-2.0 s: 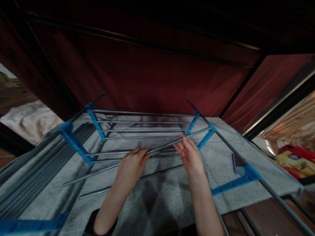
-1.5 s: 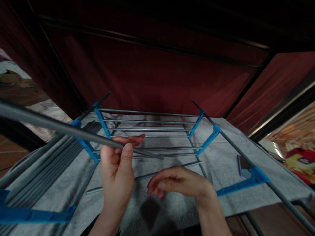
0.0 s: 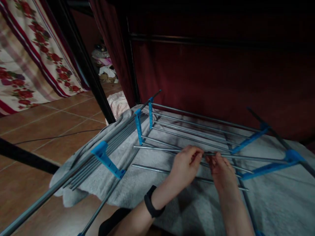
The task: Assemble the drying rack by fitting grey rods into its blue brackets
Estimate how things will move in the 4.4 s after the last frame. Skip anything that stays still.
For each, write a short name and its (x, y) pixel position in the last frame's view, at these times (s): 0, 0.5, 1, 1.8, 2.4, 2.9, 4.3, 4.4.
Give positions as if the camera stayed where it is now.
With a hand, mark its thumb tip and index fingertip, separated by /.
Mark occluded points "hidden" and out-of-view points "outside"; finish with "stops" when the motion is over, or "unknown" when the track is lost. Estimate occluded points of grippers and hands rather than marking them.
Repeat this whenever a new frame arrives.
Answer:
long grey metal rod: (197, 153) (189, 151) (194, 150) (194, 149) (191, 149) (186, 149) (189, 151) (189, 151)
left hand: (201, 154)/(205, 155) (184, 153)/(185, 150) (187, 151)/(187, 150) (187, 150)/(186, 147) (186, 151)/(187, 149) (184, 150)/(185, 150) (186, 152)/(187, 154) (187, 154)/(188, 153)
right hand: (217, 154)/(217, 159) (218, 150)/(216, 153) (226, 150)/(223, 149) (229, 151)/(227, 149) (239, 150)/(224, 149) (231, 148)/(219, 149) (216, 146)/(213, 145) (216, 146)/(213, 145)

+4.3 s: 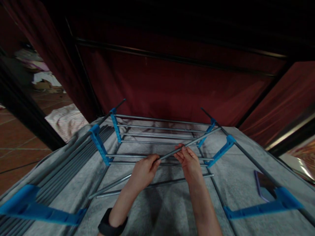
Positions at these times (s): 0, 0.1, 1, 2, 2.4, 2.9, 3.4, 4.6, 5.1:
long grey metal rod: (161, 159) (162, 159) (160, 158) (157, 159) (156, 158) (157, 159) (158, 158) (158, 158) (156, 164)
left hand: (159, 161)/(161, 162) (160, 162)/(162, 161) (159, 162)/(160, 161) (158, 161)/(157, 158) (156, 159)/(157, 157) (157, 161)/(157, 158) (158, 161)/(159, 158) (152, 161)/(151, 160) (146, 168)/(149, 164)
right hand: (182, 147)/(181, 147) (183, 147)/(181, 147) (179, 148)/(179, 145) (180, 149)/(179, 147) (180, 149)/(179, 149) (181, 149)/(179, 148) (184, 148)/(182, 149) (182, 153)/(186, 155) (191, 160)/(191, 160)

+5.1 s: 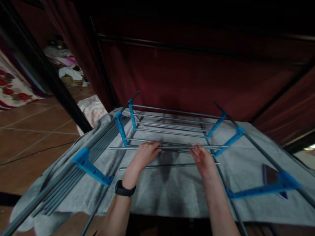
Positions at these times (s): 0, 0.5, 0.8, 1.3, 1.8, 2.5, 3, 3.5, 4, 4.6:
long grey metal rod: (167, 147) (172, 172) (171, 174) (169, 160) (173, 158) (175, 158) (176, 156) (173, 155) (175, 155) (175, 157)
left hand: (160, 150)/(162, 147) (146, 171)/(147, 169) (145, 174)/(147, 171) (140, 162)/(143, 159) (134, 159)/(138, 154) unknown
right hand: (199, 146)/(199, 146) (210, 178)/(212, 178) (215, 180)/(217, 180) (212, 165)/(215, 166) (216, 161)/(218, 162) (223, 163)/(223, 162) (225, 161)/(225, 161) (228, 161)/(227, 161) (229, 162)/(228, 161) (231, 164)/(229, 162)

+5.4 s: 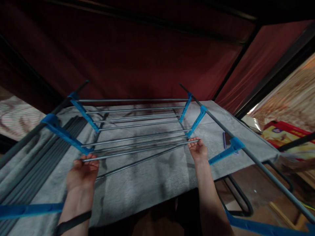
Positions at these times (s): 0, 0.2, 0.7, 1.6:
right hand: (200, 140)/(198, 139) (200, 141)/(197, 140) (196, 143)/(195, 140) (193, 140)/(194, 141)

